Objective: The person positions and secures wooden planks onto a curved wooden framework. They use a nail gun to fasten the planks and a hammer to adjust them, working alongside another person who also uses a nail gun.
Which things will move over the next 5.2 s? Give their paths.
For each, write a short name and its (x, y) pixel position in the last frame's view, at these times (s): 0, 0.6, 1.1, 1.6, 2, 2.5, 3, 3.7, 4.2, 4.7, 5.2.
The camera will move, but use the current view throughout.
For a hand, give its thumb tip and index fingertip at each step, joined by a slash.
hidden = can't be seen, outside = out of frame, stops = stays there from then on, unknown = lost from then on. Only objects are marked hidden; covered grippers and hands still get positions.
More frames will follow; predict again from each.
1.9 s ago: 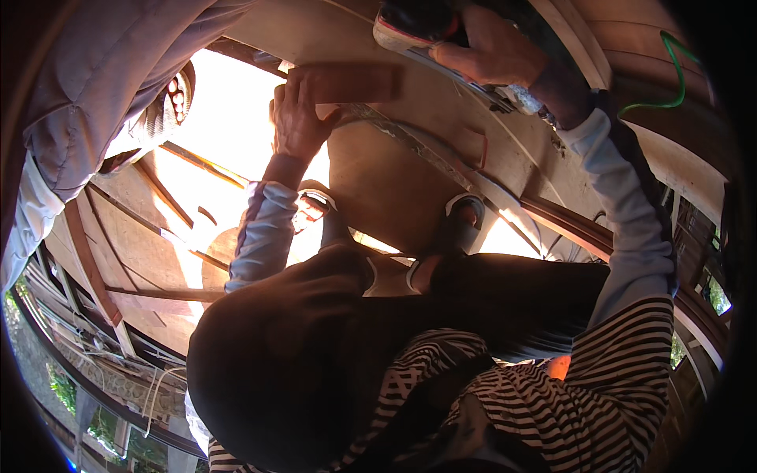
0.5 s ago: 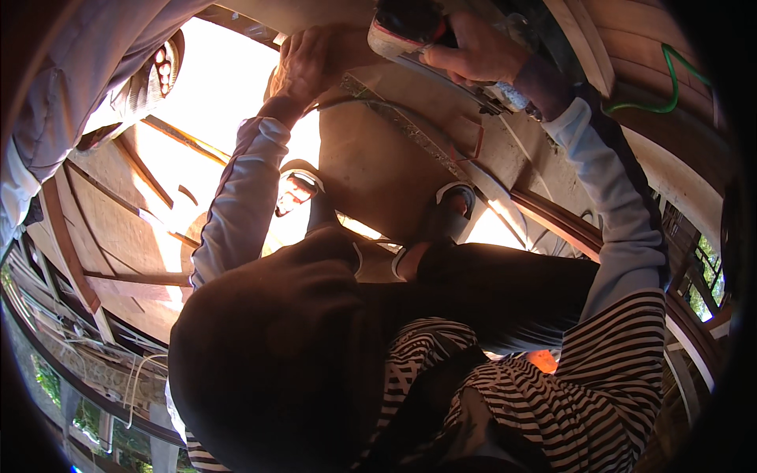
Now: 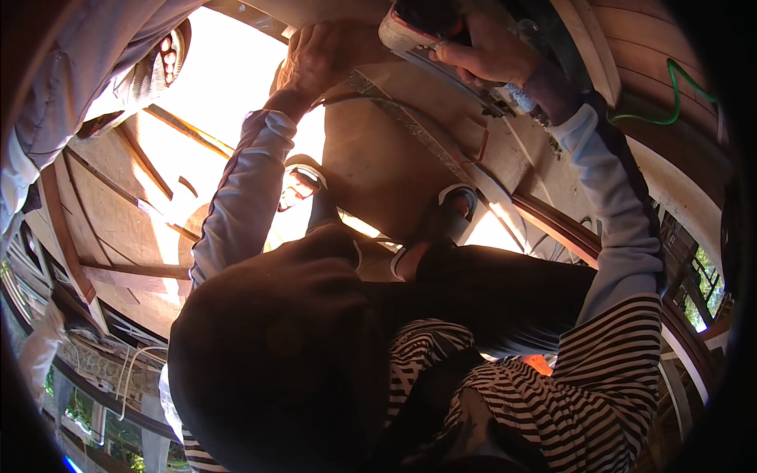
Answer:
short reddish-brown wooden plank: (349, 45) (348, 44) (351, 46) (357, 45) (356, 45) (351, 44) (349, 53) (272, 127) (418, 211) (428, 207) (436, 204)
pneumatic nail gun with green hose: (438, 41) (436, 46) (434, 38) (436, 27) (434, 27) (430, 22) (464, 25) outside outside outside outside
left hand: (345, 58)/(346, 26) (347, 59)/(345, 23) (345, 60)/(343, 27) (345, 64)/(343, 24) (344, 67)/(343, 25) (348, 58)/(347, 23) (332, 66)/(310, 38) (283, 157)/(268, 132) (445, 239)/(468, 209) (551, 131)/(571, 117) (564, 21)/(575, 19)
right hand: (445, 52)/(456, 63) (441, 54)/(443, 51) (435, 51)/(442, 56) (437, 39)/(446, 44) (441, 35)/(452, 40) (435, 33)/(450, 42) (483, 50)/(493, 22) outside outside outside outside

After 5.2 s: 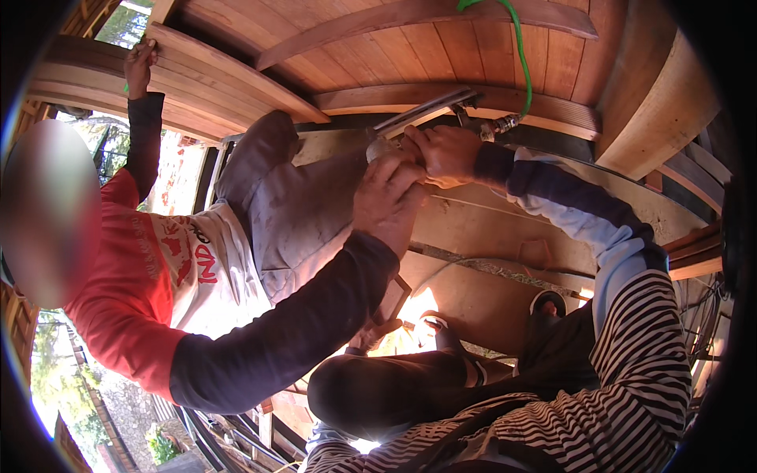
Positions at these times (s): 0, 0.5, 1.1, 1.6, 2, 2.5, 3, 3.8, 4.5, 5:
short reddish-brown wooden plank: (394, 298) (382, 287) (399, 240) (342, 192) (333, 204) (374, 225) (441, 313) (427, 410) (453, 452) hidden
pneumatic nail gun with green hose: (408, 135) (309, 143) (125, 28) stops
left hand: (417, 201)/(418, 195) (377, 314)/(378, 293) (383, 247)/(371, 219) (308, 245)/(290, 217) (312, 254)/(273, 239) (356, 262)/(335, 250) (401, 299)/(393, 290) (406, 382)/(397, 359) (392, 387)/(406, 375) unknown
right hand: (418, 172)/(410, 137) (320, 160)/(302, 122) (417, 219)/(413, 218) (401, 162)/(381, 152) (393, 173)/(382, 152) (408, 186)/(407, 186) (472, 318)/(475, 291) (420, 467)/(462, 405) outside unknown

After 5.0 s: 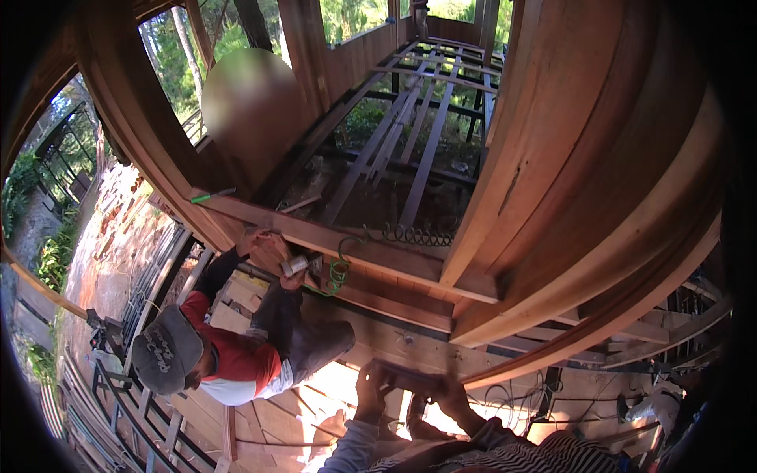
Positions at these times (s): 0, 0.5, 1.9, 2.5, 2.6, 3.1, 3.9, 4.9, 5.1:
short reddish-brown wooden plank: (409, 380) (419, 388) (472, 292) (611, 175) (619, 173) (613, 131) (611, 125) (599, 123) (600, 121)
left hand: (380, 368)/(376, 361) (387, 379)/(393, 373) (447, 289)/(454, 280) (619, 181)/(610, 163) (625, 177)/(616, 162) (634, 136)/(626, 134) (617, 117)/(596, 112) (609, 120)/(596, 108) (610, 118)/(595, 107)
right hand: (428, 389)/(428, 379) (430, 400)/(429, 382) (510, 313)/(511, 300) (669, 231)/(678, 217) (655, 233)/(672, 208) (645, 178)/(649, 146) (620, 213)/(623, 199) (628, 139)/(599, 143) (627, 136)/(599, 142)

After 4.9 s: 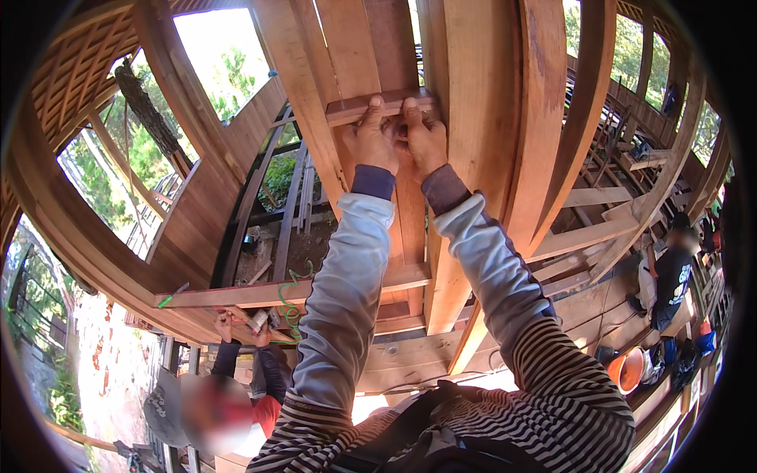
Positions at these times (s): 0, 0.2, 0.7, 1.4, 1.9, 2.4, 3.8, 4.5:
short reddish-brown wooden plank: (380, 106) (379, 104) (383, 104) (379, 105) (377, 104) (381, 106) outside outside
left hand: (378, 100)/(372, 97) (378, 99)/(371, 96) (377, 98)/(367, 95) (377, 98)/(369, 94) (376, 98)/(368, 94) (383, 100)/(387, 105) (296, 374)/(287, 369) (305, 380)/(317, 380)
right hand: (411, 100)/(397, 118) (410, 98)/(395, 117) (408, 99)/(398, 119) (405, 93)/(396, 114) (403, 93)/(395, 118) (404, 90)/(395, 100) outside outside

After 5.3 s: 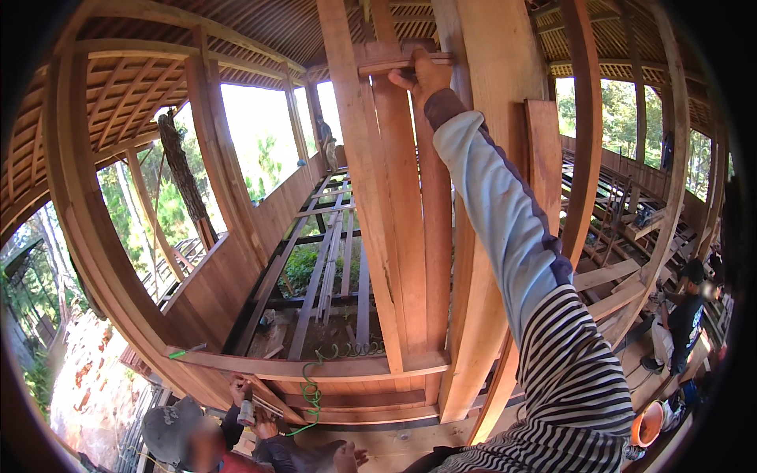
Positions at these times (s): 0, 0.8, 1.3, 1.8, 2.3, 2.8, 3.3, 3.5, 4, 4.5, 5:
short reddish-brown wooden plank: (400, 59) (401, 55) (394, 56) (420, 112) (449, 408) (429, 225) (410, 277) (411, 402) (399, 435) (385, 452) (375, 455)
right hand: (415, 46)/(412, 53) (410, 46)/(416, 54) (411, 47)/(409, 56) (437, 118)/(436, 109) (463, 391)/(454, 391) (454, 218)/(441, 212) (437, 272)/(427, 262) (422, 386)/(417, 389) (420, 385)/(425, 385) (423, 200)/(440, 172) (430, 85)/(453, 59)

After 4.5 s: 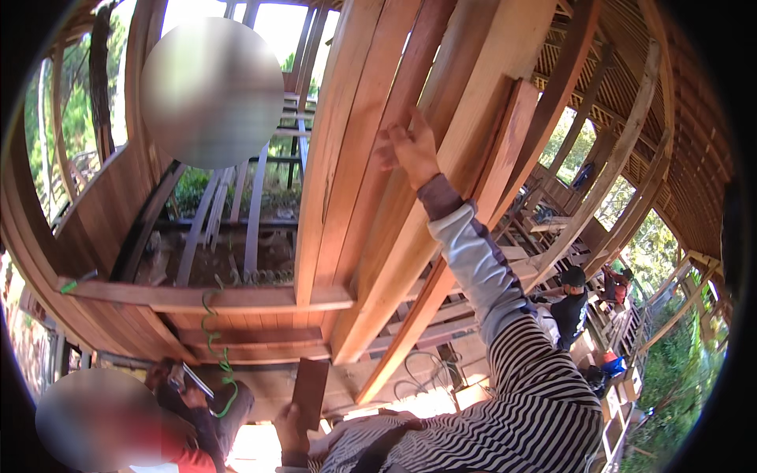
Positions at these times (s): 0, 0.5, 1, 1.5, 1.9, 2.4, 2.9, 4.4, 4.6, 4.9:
short reddish-brown wooden plank: (310, 393) (300, 396) (301, 408) (348, 442) (404, 418) (366, 419) (360, 429) (315, 423) (295, 436) outside
left hand: (298, 409)/(299, 404) (287, 406)/(292, 403) (290, 418)/(291, 416) (324, 445)/(319, 445) outside (326, 457)/(318, 452) unknown
right hand: (397, 120)/(415, 102) (439, 27)/(468, 18) (335, 319)/(328, 301) (358, 420)/(357, 424) (402, 417)/(408, 411) (372, 415)/(377, 408) (363, 429)/(367, 421) (321, 414)/(320, 406) (296, 429)/(290, 422) (230, 469)/(220, 458)

